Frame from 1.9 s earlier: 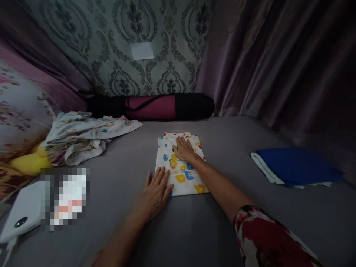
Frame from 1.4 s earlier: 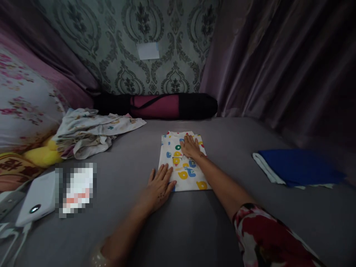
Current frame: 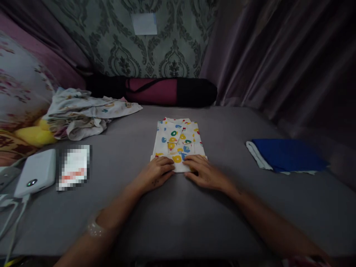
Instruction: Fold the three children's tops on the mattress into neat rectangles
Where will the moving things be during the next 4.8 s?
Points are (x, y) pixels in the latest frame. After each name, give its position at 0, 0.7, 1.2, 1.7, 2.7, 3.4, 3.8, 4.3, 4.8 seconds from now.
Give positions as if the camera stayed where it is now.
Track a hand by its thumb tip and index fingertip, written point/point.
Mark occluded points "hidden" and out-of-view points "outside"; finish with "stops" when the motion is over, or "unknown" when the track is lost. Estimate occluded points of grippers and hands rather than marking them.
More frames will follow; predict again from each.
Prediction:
white children's top with colourful letters: (179, 145) (180, 144) (182, 144) (185, 169) (181, 155) stops
left hand: (173, 173)/(176, 170) (161, 169)/(173, 162) (152, 164)/(163, 156) (149, 188)/(150, 192) (158, 146)/(158, 146) (169, 147)/(171, 142) (175, 149)/(172, 141) (170, 151)/(161, 141) (176, 147)/(175, 139)
right hand: (186, 174)/(181, 164) (206, 165)/(193, 156) (215, 163)/(198, 153) (224, 187)/(216, 190) (201, 145)/(201, 147) (192, 147)/(186, 139) (177, 152)/(176, 142) (193, 148)/(197, 139) (182, 146)/(180, 137)

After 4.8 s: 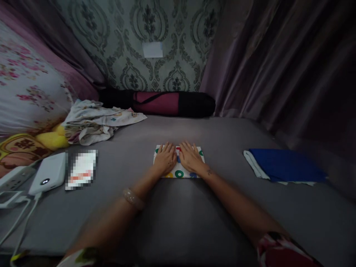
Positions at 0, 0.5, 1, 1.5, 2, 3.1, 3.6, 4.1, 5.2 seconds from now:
white children's top with colourful letters: (179, 161) (179, 161) (179, 161) (179, 161) (179, 161) (179, 161) (180, 162) (180, 159) (184, 141)
left hand: (175, 154)/(175, 146) (176, 157)/(173, 149) (172, 165)/(169, 154) (173, 159)/(172, 150) (174, 155)/(171, 147) (168, 151)/(162, 146) (166, 153)/(163, 149) unknown
right hand: (181, 153)/(180, 145) (179, 157)/(178, 148) (175, 165)/(174, 154) (178, 160)/(176, 150) (181, 157)/(181, 148) (193, 152)/(195, 149) (194, 151)/(194, 150) (195, 151)/(194, 141) (206, 146)/(195, 143)

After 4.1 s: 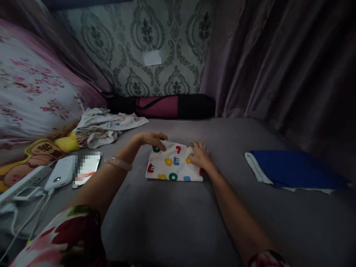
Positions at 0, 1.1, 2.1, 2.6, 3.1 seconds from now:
white children's top with colourful letters: (175, 161) (178, 143) (177, 150) stops
right hand: (192, 153)/(191, 143) (201, 148)/(191, 145) (180, 156)/(180, 148) (173, 148)/(174, 142) (171, 148)/(171, 141)

